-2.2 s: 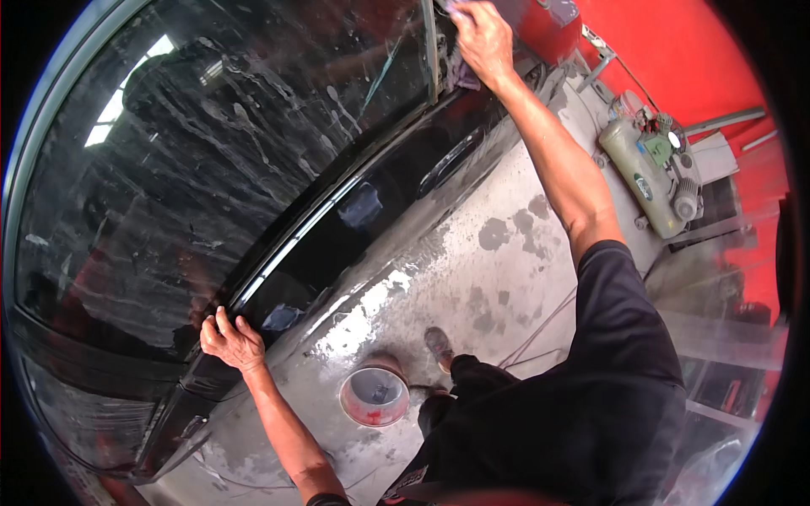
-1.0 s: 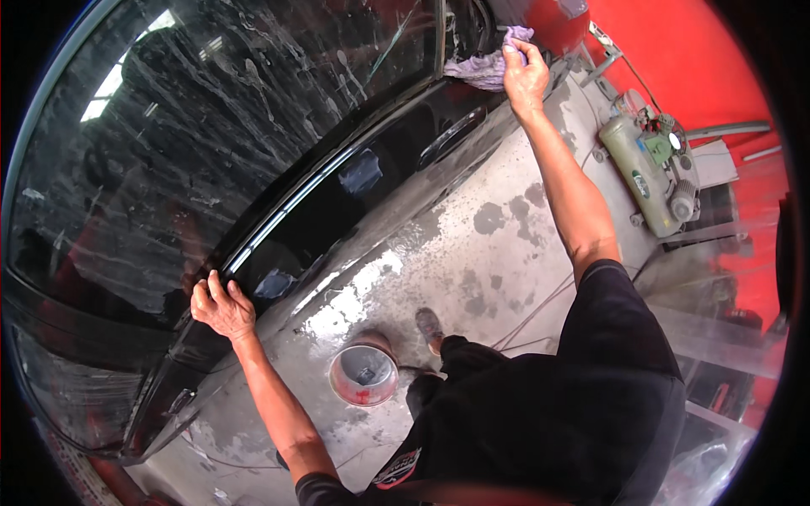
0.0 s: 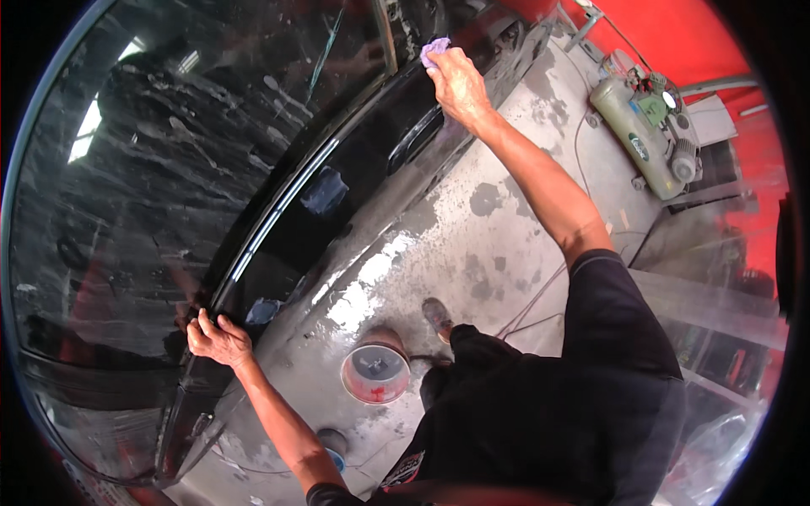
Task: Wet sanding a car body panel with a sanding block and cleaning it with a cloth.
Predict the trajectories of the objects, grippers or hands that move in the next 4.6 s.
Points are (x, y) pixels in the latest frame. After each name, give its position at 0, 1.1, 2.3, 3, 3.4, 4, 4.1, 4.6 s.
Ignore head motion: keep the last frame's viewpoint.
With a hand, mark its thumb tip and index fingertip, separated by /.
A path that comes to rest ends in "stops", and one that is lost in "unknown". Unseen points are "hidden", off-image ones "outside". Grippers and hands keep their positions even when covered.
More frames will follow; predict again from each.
purple cloth: (434, 52) (288, 271) (378, 165) (412, 121) (392, 148) (373, 165) (389, 156) (289, 275)
right hand: (430, 73)/(427, 59) (289, 226)/(284, 216) (355, 121)/(353, 112) (391, 79)/(386, 69) (367, 103)/(359, 98) (365, 114)/(345, 112) (362, 109)/(347, 109) (259, 244)/(258, 238)

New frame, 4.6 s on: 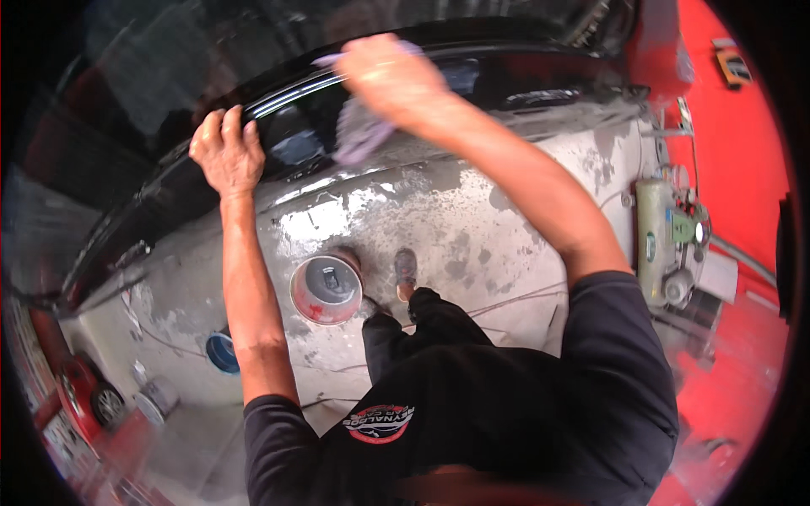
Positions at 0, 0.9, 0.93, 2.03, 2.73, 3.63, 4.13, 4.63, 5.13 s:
purple cloth: (361, 128) (205, 118) (249, 186) (250, 155) (240, 163) (201, 173) (221, 176) (491, 87) (545, 89)
left hand: (254, 121)/(239, 105) (299, 307)/(288, 296) (302, 312)/(290, 302) (306, 374)/(297, 368) (345, 381)/(337, 379) (355, 386)/(351, 385) (340, 378)/(338, 378) (310, 357)/(308, 355) (318, 343)/(315, 342)
right hand: (357, 79)/(357, 74) (177, 152)/(182, 148) (180, 153)/(182, 149) (217, 111)/(208, 109) (192, 129)/(187, 126) (163, 149)/(154, 151) (215, 134)/(212, 129) (534, 57)/(514, 42) (567, 50)/(567, 38)

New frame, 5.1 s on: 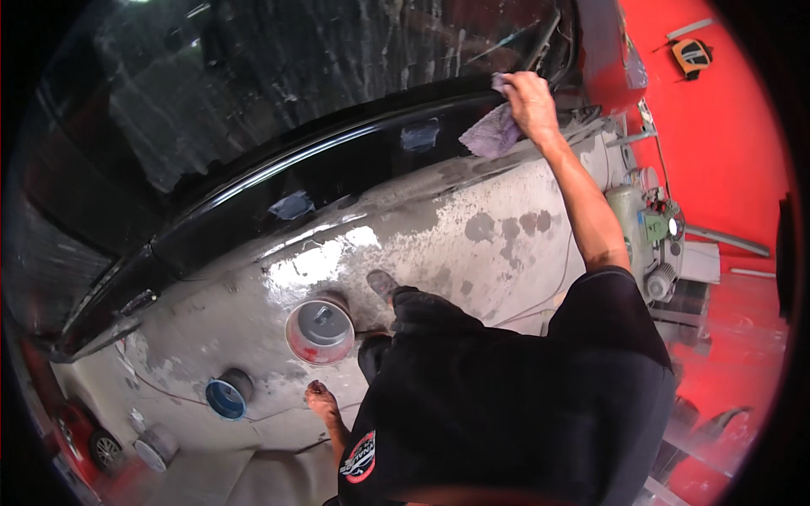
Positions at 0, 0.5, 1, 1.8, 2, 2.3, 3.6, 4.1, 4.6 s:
purple cloth: (494, 128) (487, 137) (428, 165) (504, 123) (437, 147) (342, 191) (304, 198) (253, 215) (227, 227)
left hand: (317, 383)/(315, 382) (319, 377)/(315, 375) (323, 380)/(320, 378) (310, 358)/(307, 358) (313, 358)/(308, 356) (327, 377)/(323, 375) (332, 391)/(330, 389) (342, 402)/(339, 400) (342, 404)/(340, 402)
right hand: (510, 88)/(508, 77) (493, 100)/(489, 94) (419, 127)/(394, 109) (496, 90)/(490, 85) (408, 121)/(393, 114) (345, 145)/(322, 135) (256, 168)/(240, 165) (209, 186)/(203, 184) (190, 194)/(187, 193)

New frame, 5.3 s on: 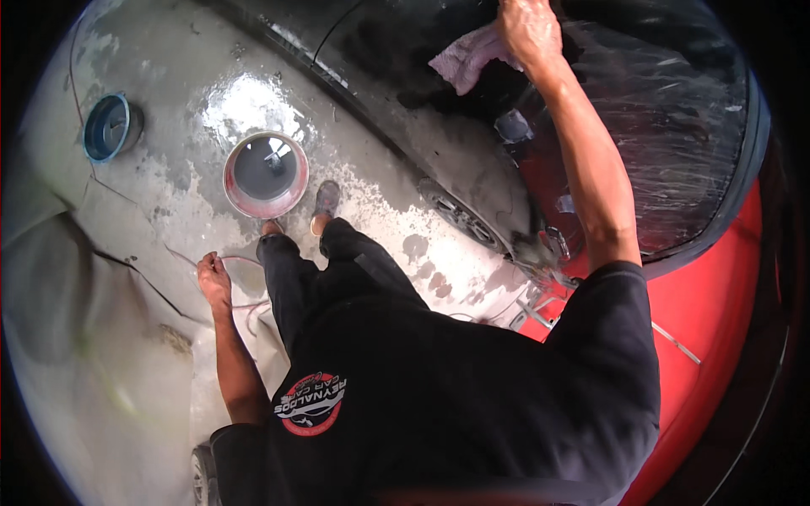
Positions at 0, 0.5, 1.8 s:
purple cloth: (471, 56) (508, 109) (406, 7)
left hand: (216, 260)/(213, 254) (217, 266)/(214, 263) (232, 288)/(230, 287)
right hand: (506, 9)/(506, 1) (535, 52)/(531, 42) outside

